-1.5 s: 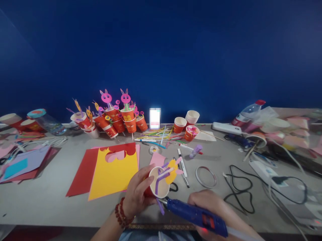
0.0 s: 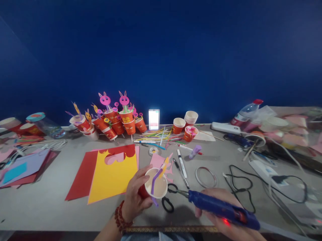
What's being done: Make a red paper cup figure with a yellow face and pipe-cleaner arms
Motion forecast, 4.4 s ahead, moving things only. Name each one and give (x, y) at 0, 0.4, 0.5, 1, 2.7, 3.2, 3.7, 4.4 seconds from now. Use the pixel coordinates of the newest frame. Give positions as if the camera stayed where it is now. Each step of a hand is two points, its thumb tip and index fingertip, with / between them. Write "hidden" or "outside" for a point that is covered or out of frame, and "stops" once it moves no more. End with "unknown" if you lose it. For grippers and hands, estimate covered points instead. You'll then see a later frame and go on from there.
red paper cup figure with yellow face: (154, 185) (144, 174) (145, 172) (150, 176) hidden (152, 178) (153, 175) (153, 174)
blue hot glue gun: (221, 210) (243, 154) (230, 145) (214, 141) stops
left hand: (153, 203)/(149, 179) (136, 167)/(138, 159) (137, 162)/(139, 157) (141, 171)/(143, 162) unknown
right hand: (198, 206)/(199, 217) (226, 155)/(220, 161) (222, 145)/(222, 149) (214, 144)/(215, 141) (162, 176)/(159, 163) (156, 184)/(153, 160) (158, 176)/(157, 155) (157, 175)/(159, 156)

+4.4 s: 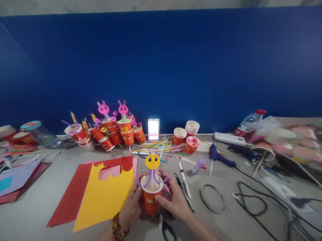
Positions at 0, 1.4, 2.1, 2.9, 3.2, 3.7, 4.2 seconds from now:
red paper cup figure with yellow face: (151, 193) (158, 197) (155, 199) stops
left hand: (141, 185)/(145, 174) (144, 183)/(144, 181) (141, 188)/(143, 188) stops
right hand: (156, 196)/(158, 171) (164, 189)/(171, 166) (163, 196)/(166, 167) (161, 203)/(158, 172) stops

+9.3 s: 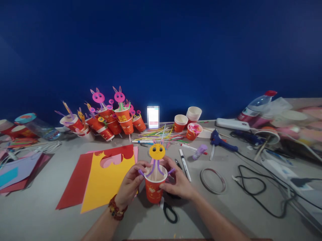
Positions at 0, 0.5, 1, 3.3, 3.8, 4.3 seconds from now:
red paper cup figure with yellow face: (155, 183) (155, 184) (155, 184) hidden (115, 158) (122, 159)
pink paper scrap: hidden hidden hidden (155, 178) (155, 178) (160, 168)
right hand: (160, 187)/(159, 157) (160, 188)/(159, 156) (160, 188)/(158, 156) (124, 159)/(124, 152) (134, 169)/(135, 161) (165, 181)/(159, 175)

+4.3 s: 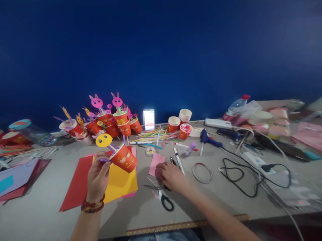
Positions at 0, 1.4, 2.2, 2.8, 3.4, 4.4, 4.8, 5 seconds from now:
red paper cup figure with yellow face: (124, 159) (132, 160) (130, 160) (140, 168) (150, 175) (162, 195) stops
black-handled scissors: (163, 195) (164, 188) (173, 182) (188, 186) (183, 187) (186, 185) stops
pink paper scrap: (157, 165) (171, 152) stops
left hand: (109, 161)/(109, 159) (118, 161)/(117, 161) (117, 160)/(116, 161) unknown
right hand: (162, 176)/(157, 172) (175, 189)/(171, 187) (182, 188)/(180, 189) (202, 195)/(190, 186) (190, 195)/(186, 187) (161, 209)/(158, 179) (160, 213)/(156, 179) (159, 212)/(157, 178)

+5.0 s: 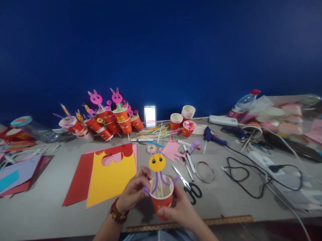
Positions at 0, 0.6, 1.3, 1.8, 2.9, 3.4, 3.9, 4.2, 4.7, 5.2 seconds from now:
red paper cup figure with yellow face: (162, 195) (162, 193) (162, 193) (162, 193) (161, 193) (161, 194) (161, 192) (158, 184) (134, 162) (137, 155)
left hand: (148, 193)/(151, 192) (148, 190)/(151, 188) (148, 191)/(150, 185) (148, 191)/(151, 188) (148, 189)/(150, 185) (145, 183)/(148, 181) (148, 187)/(149, 179) (152, 192)/(151, 167) (131, 160)/(131, 151) (135, 153)/(133, 145)
right hand: (159, 214)/(157, 178) (159, 210)/(158, 176) (158, 210)/(159, 175) (160, 212)/(158, 175) (159, 205)/(157, 177) (158, 202)/(158, 177) (157, 203)/(159, 176) (152, 197)/(159, 172) (156, 190)/(161, 166) (159, 192)/(160, 172)

